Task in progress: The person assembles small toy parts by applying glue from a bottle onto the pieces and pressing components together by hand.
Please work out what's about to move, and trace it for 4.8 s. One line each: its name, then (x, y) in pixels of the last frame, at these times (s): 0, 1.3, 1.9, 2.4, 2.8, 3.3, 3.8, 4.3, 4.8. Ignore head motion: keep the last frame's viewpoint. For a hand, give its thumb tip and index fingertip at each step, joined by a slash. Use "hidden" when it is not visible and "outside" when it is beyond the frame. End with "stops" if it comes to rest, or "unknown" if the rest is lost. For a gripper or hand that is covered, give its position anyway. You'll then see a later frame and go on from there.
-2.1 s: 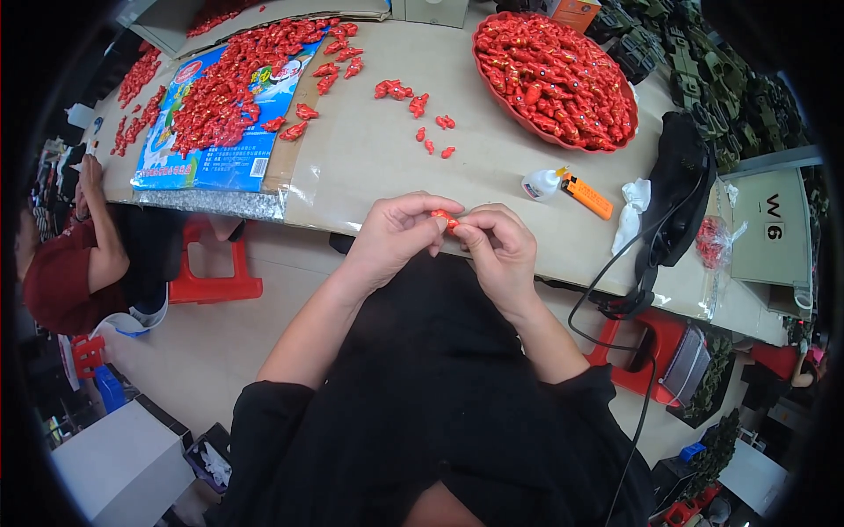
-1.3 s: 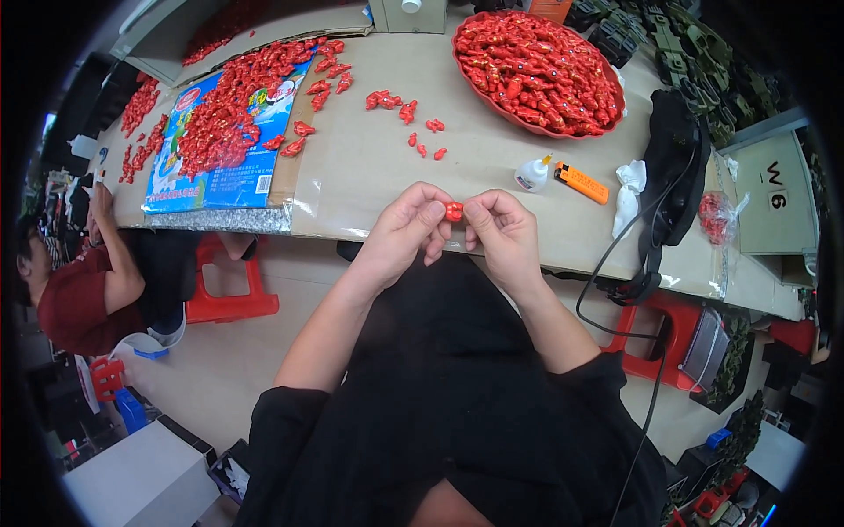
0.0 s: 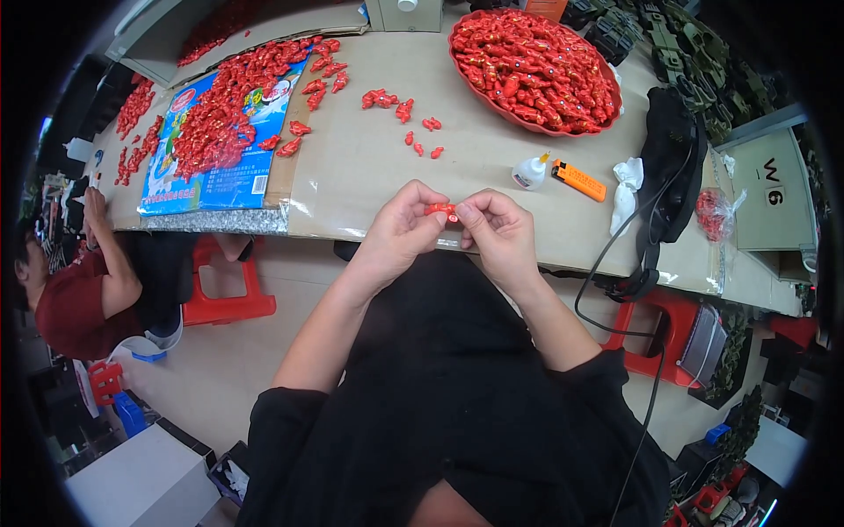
white glue bottle with yellow nozzle: (530, 173) (530, 173) (530, 173) (541, 177) (539, 178) (510, 156) (499, 176) (487, 186) (486, 185)
red toy body: (386, 100) (386, 100) (386, 100) (383, 105) (379, 110) (409, 173) (417, 178) stops
left hand: (446, 215)/(446, 209) (502, 53)/(501, 42) (363, 97)/(372, 79) (380, 122)/(389, 100) (383, 128)/(383, 98) (428, 187)/(409, 167) (432, 191)/(414, 174) stops
right hand: (464, 208)/(459, 211) (527, 196)/(557, 177) (522, 189)/(543, 167) (540, 185)/(549, 166) (546, 182)/(550, 161) (530, 159)/(518, 144) (498, 178)/(504, 160) (482, 193)/(495, 175) (479, 191)/(493, 174)

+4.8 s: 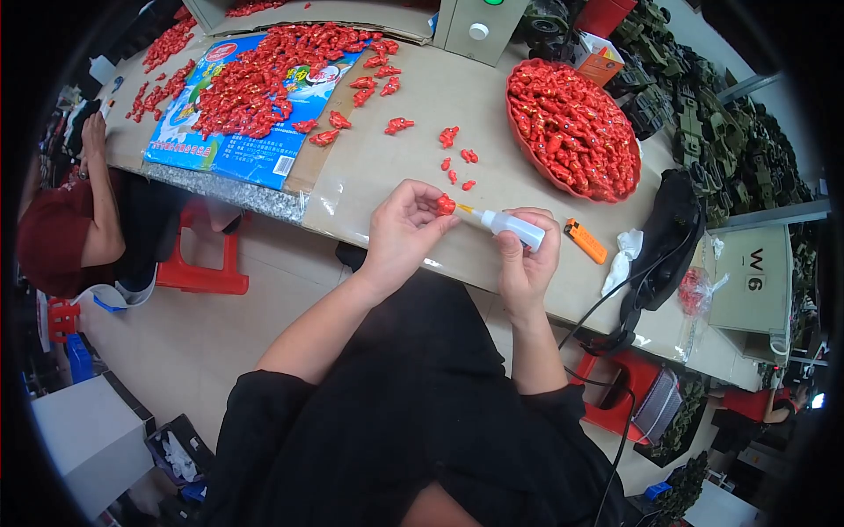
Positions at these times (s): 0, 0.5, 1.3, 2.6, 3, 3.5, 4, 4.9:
white glue bottle with yellow nozzle: (514, 229) (515, 232) (516, 213) (513, 221) (531, 213) (518, 227) (517, 229) (542, 217)
red toy body: (444, 204) (444, 203) (433, 208) (435, 208) (441, 206) (437, 200) (437, 201) (425, 197)
left hand: (455, 219)/(442, 200) (454, 218)/(441, 197) (428, 194)/(453, 189) (430, 198)/(452, 184) (437, 205)/(450, 179) (438, 213)/(441, 172) (440, 214)/(443, 172) (411, 188)/(423, 185)
right hand: (505, 233)/(518, 219) (504, 234)/(519, 222) (524, 209)/(517, 200) (509, 221)/(513, 207) (541, 214)/(533, 204) (514, 226)/(520, 214) (498, 229)/(517, 218) (481, 202)/(481, 187)

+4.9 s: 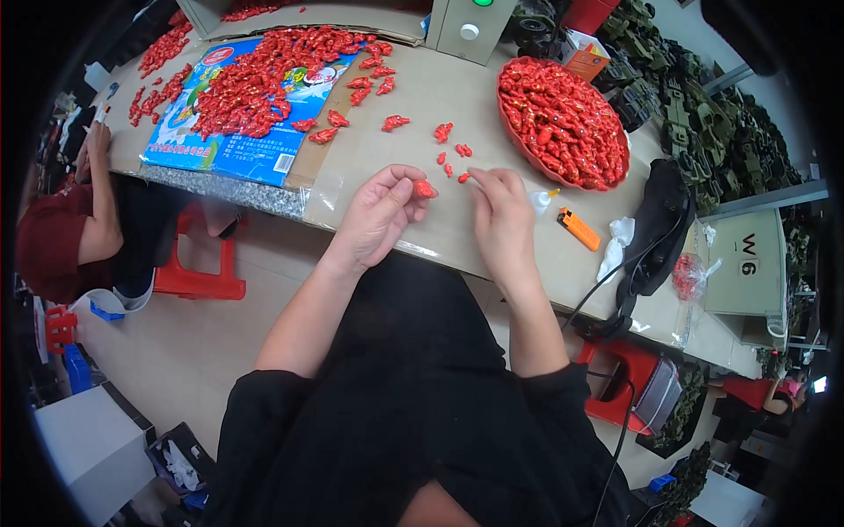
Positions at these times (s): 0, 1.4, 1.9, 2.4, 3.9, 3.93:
red toy body: (423, 190) (465, 228) stops
small red toy part: (464, 178) (481, 227) (478, 229) (476, 228) hidden hidden
left hand: (410, 181)/(421, 178) (457, 221)/(464, 217) (457, 224)/(466, 219) (458, 224)/(466, 219) (461, 229)/(475, 222) (461, 229)/(475, 221)
right hand: (477, 194)/(477, 180) (486, 234)/(486, 230) (485, 233)/(485, 233) (485, 233)/(485, 232) (480, 229)/(478, 230) (480, 228)/(478, 229)

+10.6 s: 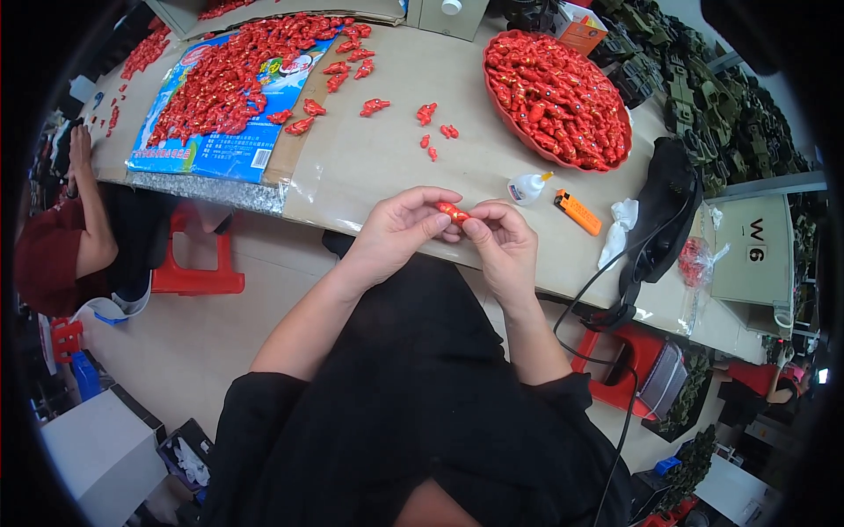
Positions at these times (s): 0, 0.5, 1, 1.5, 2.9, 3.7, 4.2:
red toy body: (374, 105) (374, 105) (374, 105) (374, 105) (374, 105) (382, 119) (434, 190)
left hand: (449, 219)/(461, 200) (449, 220)/(463, 203) (447, 212)/(462, 200) (448, 215)/(461, 202) (554, 65)/(546, 53) (381, 125)/(384, 106) (418, 176)/(434, 177)
right hand: (472, 223)/(471, 216) (471, 219)/(470, 216) (471, 213)/(467, 210) (469, 213)/(464, 212) (535, 229)/(535, 222) (516, 197)/(543, 177) (523, 201)/(519, 175)

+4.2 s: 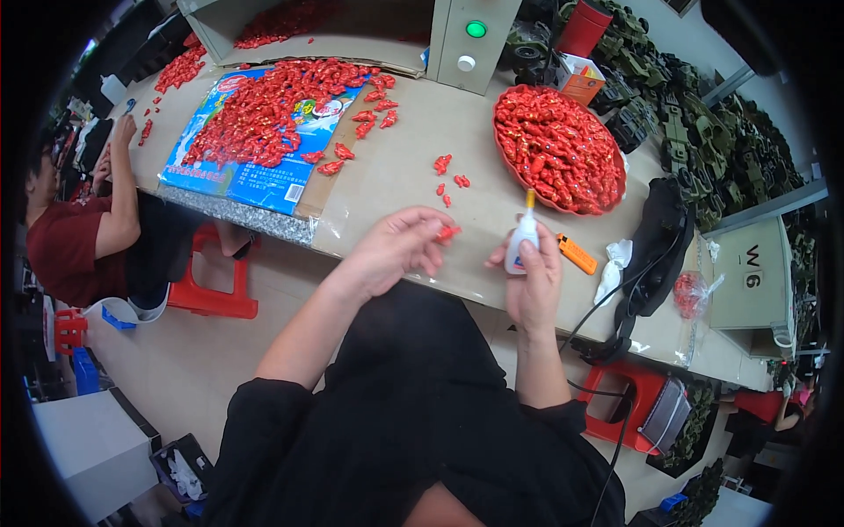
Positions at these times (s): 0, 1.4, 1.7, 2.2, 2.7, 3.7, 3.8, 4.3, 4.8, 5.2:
white glue bottle with yellow nozzle: (522, 244) (517, 238) (510, 248) (500, 250) (500, 250) (503, 250) (512, 246) (514, 236) (505, 244) (504, 244)
left hand: (433, 221)/(447, 222) (448, 240)/(438, 219) (450, 245)/(438, 226) (449, 245)/(438, 227) (449, 245)/(438, 227) (449, 241)/(439, 224) (448, 240)/(440, 224) (427, 226)/(444, 227) stops
right hand: (524, 244)/(521, 221) (518, 238)/(520, 226) (505, 251)/(515, 238) (492, 255)/(507, 241) (490, 256)/(507, 242) (496, 253)/(509, 240) (505, 249)/(514, 237) (519, 235)/(518, 224) (500, 245)/(509, 235) (496, 245)/(507, 237)

